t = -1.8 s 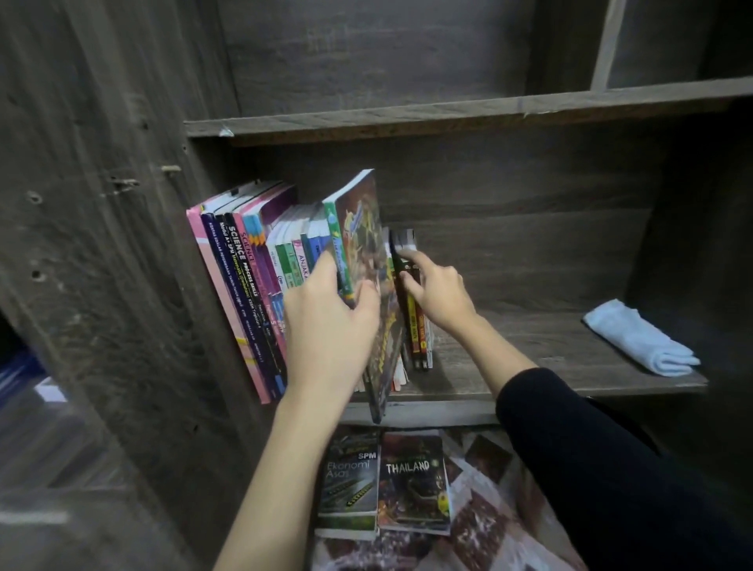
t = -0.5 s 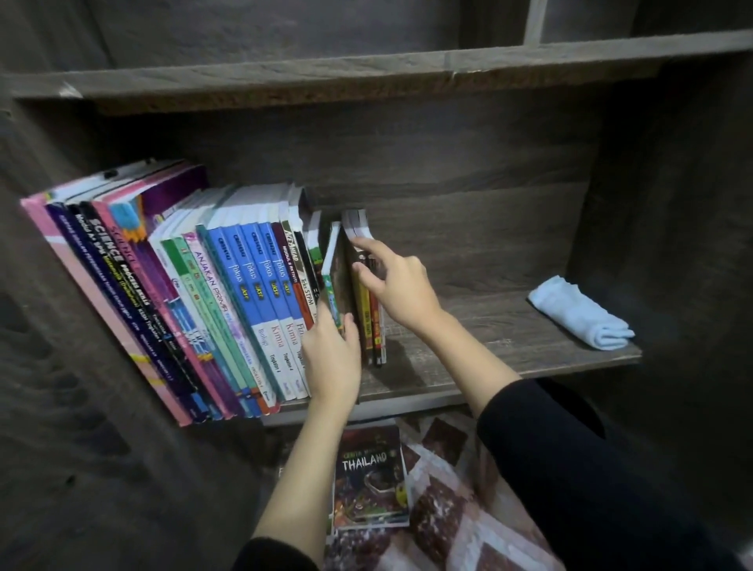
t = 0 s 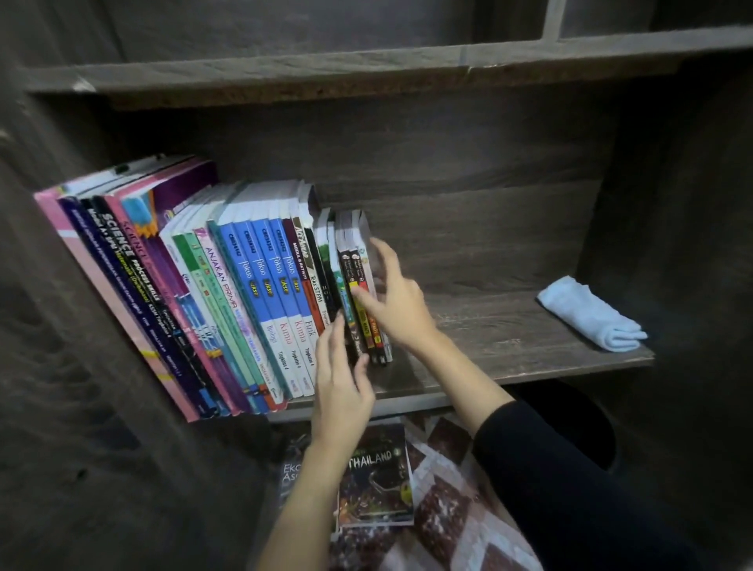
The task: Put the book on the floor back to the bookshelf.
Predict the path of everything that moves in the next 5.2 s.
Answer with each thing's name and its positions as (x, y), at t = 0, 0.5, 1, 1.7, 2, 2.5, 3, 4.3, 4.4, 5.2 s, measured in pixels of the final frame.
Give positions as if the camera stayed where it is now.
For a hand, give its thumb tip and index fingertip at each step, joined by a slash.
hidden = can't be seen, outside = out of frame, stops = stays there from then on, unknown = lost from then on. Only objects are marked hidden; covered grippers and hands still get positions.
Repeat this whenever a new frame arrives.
dark Thailand comic book: (375, 476) (375, 476) (375, 476) (375, 476) (375, 476) (375, 476) (375, 476) (384, 469) (386, 470) (391, 470)
left hand: (362, 352)/(343, 308) (362, 334)/(339, 300) (359, 320)/(344, 292) (353, 330)/(344, 298) (353, 366)/(356, 348) (356, 467)/(359, 460) (366, 506)/(364, 504) (368, 489)/(348, 504) (366, 484)/(349, 508) (367, 468)/(362, 512)
right hand: (348, 287)/(365, 237) (375, 363)/(381, 318) (377, 358)/(382, 313) (377, 358)/(382, 322) (406, 369)/(400, 367) (421, 457)/(419, 454) (400, 490)/(407, 502) (398, 479)/(420, 479) (401, 477)/(425, 471) (392, 479)/(398, 480)

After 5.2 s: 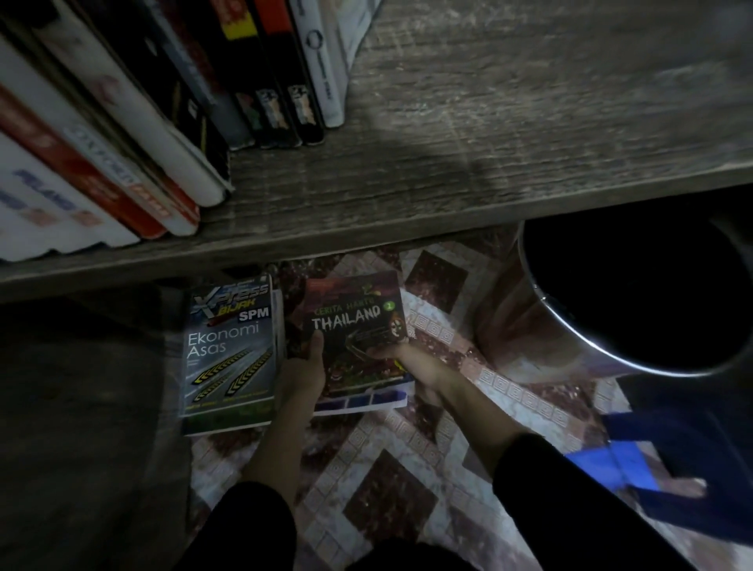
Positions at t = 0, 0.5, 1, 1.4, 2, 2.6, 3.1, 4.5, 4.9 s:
dark Thailand comic book: (355, 333) (381, 347) hidden hidden (728, 129) outside hidden outside outside
pink and white SPM book: (362, 406) (372, 408) outside hidden (678, 389) (633, 374) hidden (709, 36) outside
blue and purple textbook: (362, 398) (375, 390) outside hidden (665, 355) (628, 334) hidden outside outside
left hand: (318, 331)/(317, 382) (333, 341)/(332, 355) (462, 395)/(460, 512) unknown
right hand: (358, 353)/(365, 341) (395, 367)/(392, 367) unknown

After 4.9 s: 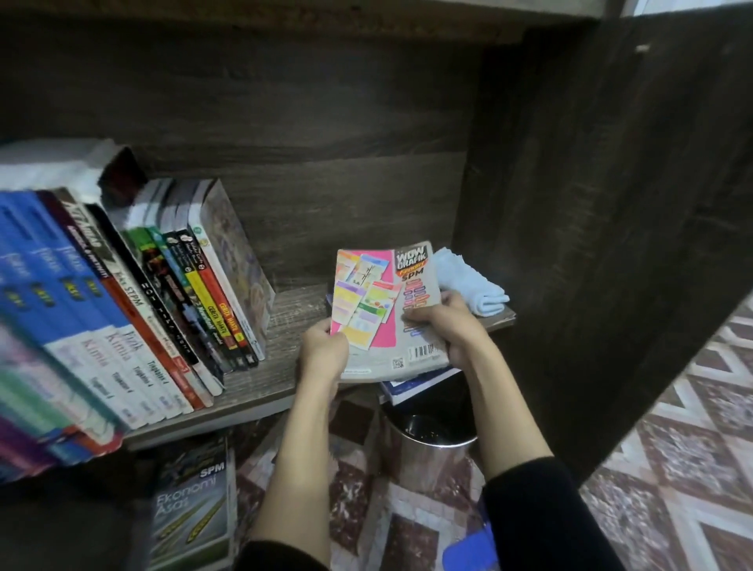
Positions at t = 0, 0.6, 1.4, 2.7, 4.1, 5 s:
pink and white SPM book: (385, 312) (264, 272) (227, 289) (240, 267) (229, 189) (229, 189)
blue and purple textbook: (416, 381) (416, 381) (416, 381) (416, 381) (382, 307) (255, 274)
left hand: (344, 335)/(357, 329) (254, 218)/(238, 195) (229, 261)/(196, 210) (229, 280)/(201, 195) (346, 330)/(341, 327) (252, 258)/(231, 209)
right hand: (406, 318)/(420, 304) (283, 331)/(292, 293) (253, 390)/(254, 315) (255, 359)/(264, 301) (397, 322)/(409, 287) (267, 342)/(268, 281)

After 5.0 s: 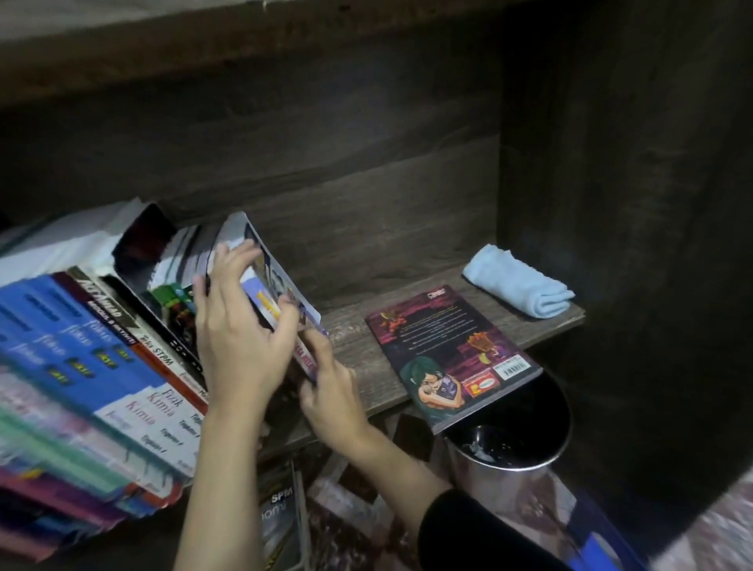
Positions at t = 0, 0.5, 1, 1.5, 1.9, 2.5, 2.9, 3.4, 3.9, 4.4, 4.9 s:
dark Thailand comic book: (452, 354) (452, 354) (452, 354) (452, 354) (457, 352) (429, 353) (426, 323) (315, 280) (287, 319) (292, 312) (294, 312)
blue and purple textbook: (282, 312) (286, 310) (288, 307) (291, 305) (285, 344) stops
left hand: (276, 296)/(248, 251) (281, 291)/(244, 246) (276, 287)/(244, 245) (272, 287)/(239, 237) (298, 273)/(289, 233) (397, 355)/(391, 361) (390, 330)/(390, 326) (287, 221)/(252, 185) (297, 310)/(262, 230) (289, 295)/(257, 236) (290, 295)/(251, 235)
right hand: (307, 377)/(298, 316) (312, 409)/(294, 319) (301, 394)/(299, 314) (295, 398)/(306, 321) (395, 314)/(388, 301) (439, 335)/(470, 329) (453, 310)/(458, 280) (336, 319)/(333, 285) (304, 385)/(308, 335) (306, 389)/(321, 337) (308, 383)/(323, 331)

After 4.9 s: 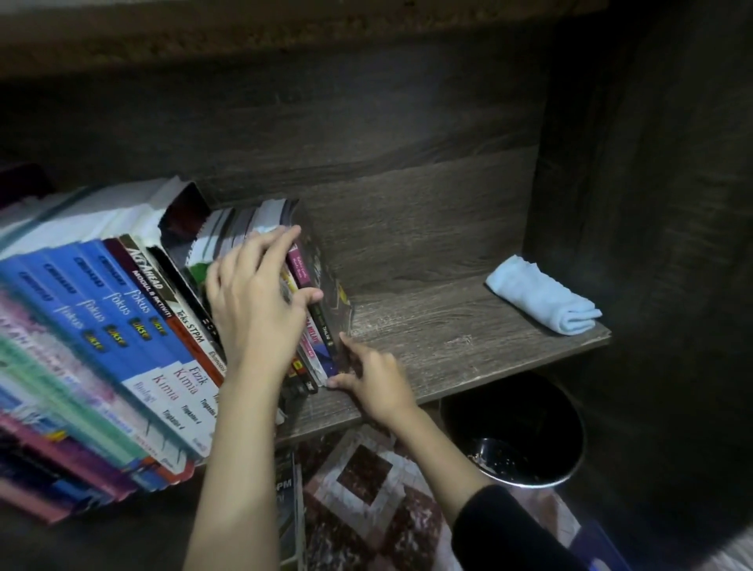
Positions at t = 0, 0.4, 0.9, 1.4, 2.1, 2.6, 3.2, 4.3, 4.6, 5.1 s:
dark Thailand comic book: (321, 304) (320, 295) (311, 274) (301, 297) (238, 235) outside (113, 271) (283, 299) (269, 301) (273, 310)
pink and white SPM book: (309, 350) (309, 350) (309, 350) (309, 350) (309, 350) (309, 350) (277, 347) (301, 307) (302, 319) (298, 306)
blue and purple textbook: (313, 330) (313, 330) (313, 330) (313, 330) (313, 330) (313, 330) (316, 328) (308, 320) (299, 337) (292, 306)
left hand: (321, 286)/(289, 222) (213, 263)/(239, 224) (311, 275)/(283, 226) (329, 306)/(290, 264) (252, 273)/(245, 274) (44, 286)/(29, 288) (150, 281)/(136, 267) (301, 333)/(268, 292) (300, 334)/(250, 294) (308, 375)/(267, 327)
right hand: (325, 376)/(342, 326) (321, 381)/(343, 335) (323, 373)/(338, 320) (345, 387)/(348, 343) (275, 396)/(297, 280) (257, 268)/(243, 235) (279, 264)/(287, 236) (292, 261)/(295, 233) (276, 263)/(276, 235) (316, 370)/(326, 314)

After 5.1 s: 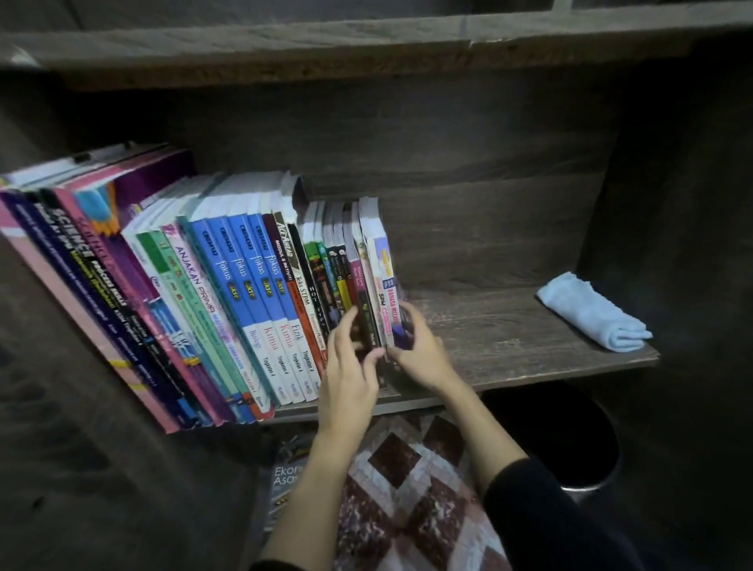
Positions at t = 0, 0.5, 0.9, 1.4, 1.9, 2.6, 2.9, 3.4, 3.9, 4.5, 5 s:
dark Thailand comic book: (362, 294) (362, 294) (362, 294) (362, 294) (362, 294) (362, 294) (362, 294) (362, 294) (362, 294) (395, 314) (400, 313)
pink and white SPM book: (375, 288) (375, 288) (375, 288) (375, 288) (371, 236) (370, 277) (372, 294) (296, 328) (265, 313) (343, 274) (361, 267)
blue and purple textbook: (389, 283) (393, 278) (393, 276) (395, 262) (395, 262) (395, 262) (395, 262) (395, 262) (395, 262) (418, 275) (436, 267)
left hand: (379, 347)/(351, 302) (380, 333)/(369, 312) (378, 344)/(366, 306) (369, 280)/(353, 222) (393, 280)/(376, 252) (389, 307)/(362, 283) (378, 294)/(348, 245) (288, 307)/(258, 277) (251, 304)/(220, 261) (347, 279)/(314, 210) (373, 303)/(349, 245)
right hand: (380, 347)/(393, 301) (398, 351)/(394, 304) (397, 354)/(395, 306) (397, 352)/(397, 314) (399, 320)/(396, 290) (394, 318)/(397, 292) (393, 319)/(396, 297) (353, 287)/(369, 223) (331, 272)/(329, 234) (372, 261)/(378, 234) (380, 263)/(385, 235)

